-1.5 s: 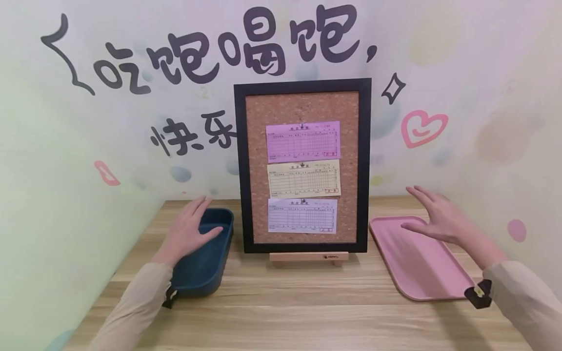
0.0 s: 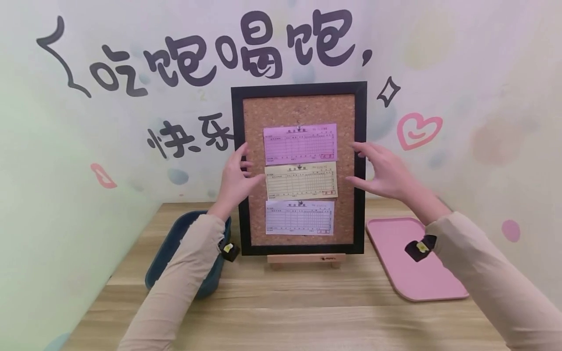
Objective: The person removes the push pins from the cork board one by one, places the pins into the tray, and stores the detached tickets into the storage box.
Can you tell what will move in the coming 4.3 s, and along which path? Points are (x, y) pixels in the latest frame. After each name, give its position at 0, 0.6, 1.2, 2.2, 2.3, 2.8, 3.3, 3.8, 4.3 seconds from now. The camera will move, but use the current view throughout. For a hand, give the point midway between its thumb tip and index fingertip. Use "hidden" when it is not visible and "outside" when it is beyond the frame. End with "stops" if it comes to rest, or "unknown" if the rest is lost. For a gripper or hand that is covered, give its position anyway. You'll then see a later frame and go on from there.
left hand: (255, 159) (265, 150) (267, 146) (269, 156) stops
right hand: (348, 164) (325, 164) (319, 161) (310, 140) (307, 139) (303, 136) (300, 131) stops

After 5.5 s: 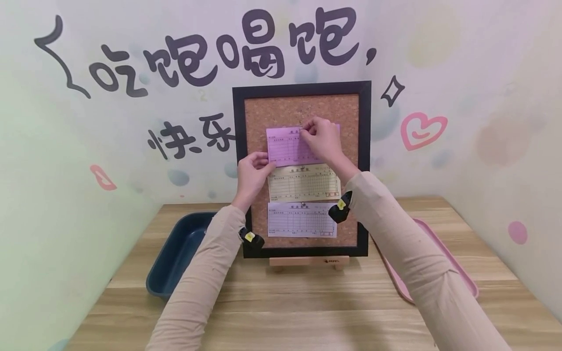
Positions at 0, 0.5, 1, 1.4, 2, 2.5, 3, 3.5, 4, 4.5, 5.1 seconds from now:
pink ticket: (303, 146) (303, 146) (303, 146) (302, 147) (297, 147) (287, 149) (267, 160) (255, 184) (228, 201) (199, 218) (184, 233)
small metal push pin: (301, 129) (300, 130) (299, 133) (303, 133) (318, 138) (337, 146) (359, 159) (373, 177) (394, 198) (403, 219) (404, 236)
left hand: (272, 160) (273, 160) (272, 161) (271, 163) (267, 166) (257, 169) (238, 179) (223, 202) (199, 222) (172, 242) (160, 256)
right hand: (302, 130) (301, 133) (299, 136) (303, 135) (319, 140) (336, 148) (358, 162) (373, 181) (392, 202) (401, 222) (404, 239)

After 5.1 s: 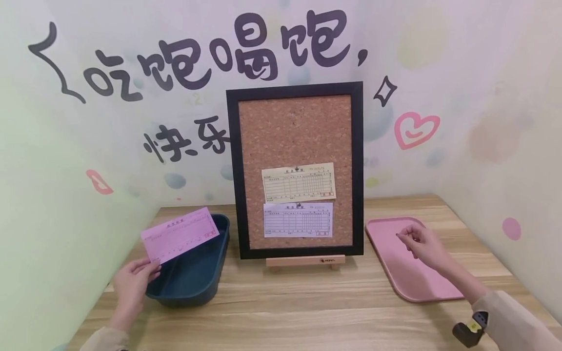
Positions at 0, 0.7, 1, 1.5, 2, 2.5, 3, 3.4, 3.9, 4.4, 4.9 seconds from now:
pink ticket: (181, 235) (189, 249) (193, 257) (196, 261) (203, 261) (211, 261) (206, 264) stops
small metal push pin: (398, 234) (400, 244) (402, 245) (403, 249) (406, 252) (406, 260) (405, 267) stops
left hand: (157, 258) (169, 262) (177, 265) (180, 268) (185, 270) (184, 271) (185, 268) (186, 269) (186, 268) (204, 251) (229, 226)
right hand: (398, 237) (401, 246) (402, 246) (403, 249) (405, 254) (406, 261) (403, 269) (403, 269) (404, 267) (405, 246) (384, 212)

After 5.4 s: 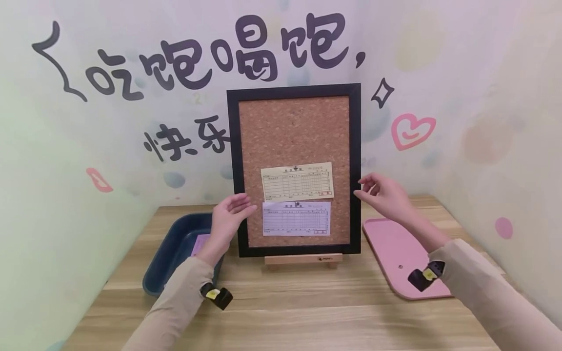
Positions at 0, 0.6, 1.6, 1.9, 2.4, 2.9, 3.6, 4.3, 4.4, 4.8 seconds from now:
left hand: (250, 201) (259, 183) (260, 179) (260, 178) (261, 178) (264, 182) (271, 195) stops
right hand: (355, 189) (321, 182) (302, 174) (300, 175) (298, 173) stops

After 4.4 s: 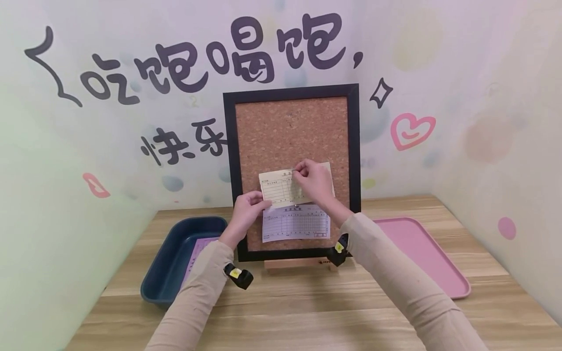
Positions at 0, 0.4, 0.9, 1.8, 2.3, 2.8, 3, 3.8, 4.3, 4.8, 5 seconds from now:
yellow ticket: (296, 186) (296, 186) (296, 186) (295, 186) (294, 186) (288, 181) (284, 182) (238, 197) (210, 209) (191, 231) (185, 238)
small metal push pin: (294, 172) (293, 172) (294, 172) (293, 172) (293, 174) (297, 176) (302, 178) (351, 195) (381, 208) (394, 225) (400, 234)
left hand: (270, 199) (270, 200) (269, 202) (268, 200) (266, 199) (260, 197) (256, 198) (208, 213) (180, 229) (165, 251) (159, 258)
right hand: (295, 172) (295, 173) (294, 173) (293, 173) (294, 175) (298, 178) (303, 181) (352, 197) (381, 210) (395, 229) (400, 238)

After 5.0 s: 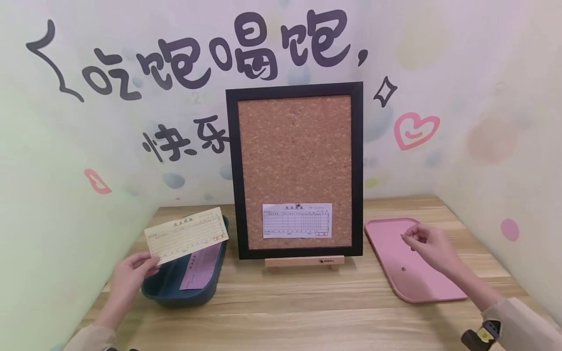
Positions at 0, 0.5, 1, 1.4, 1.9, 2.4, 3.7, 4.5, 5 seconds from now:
yellow ticket: (186, 235) (183, 238) (187, 243) (192, 251) (198, 256) (198, 258) (200, 265) stops
small metal push pin: (402, 235) (404, 246) (405, 254) (403, 256) (401, 259) (402, 261) (405, 270) stops
left hand: (160, 255) (160, 257) (166, 259) (179, 263) (187, 267) (188, 273) (189, 273) (189, 268) (191, 267)
right hand: (402, 238) (405, 250) (405, 255) (403, 258) (401, 261) (401, 263) (404, 271) stops

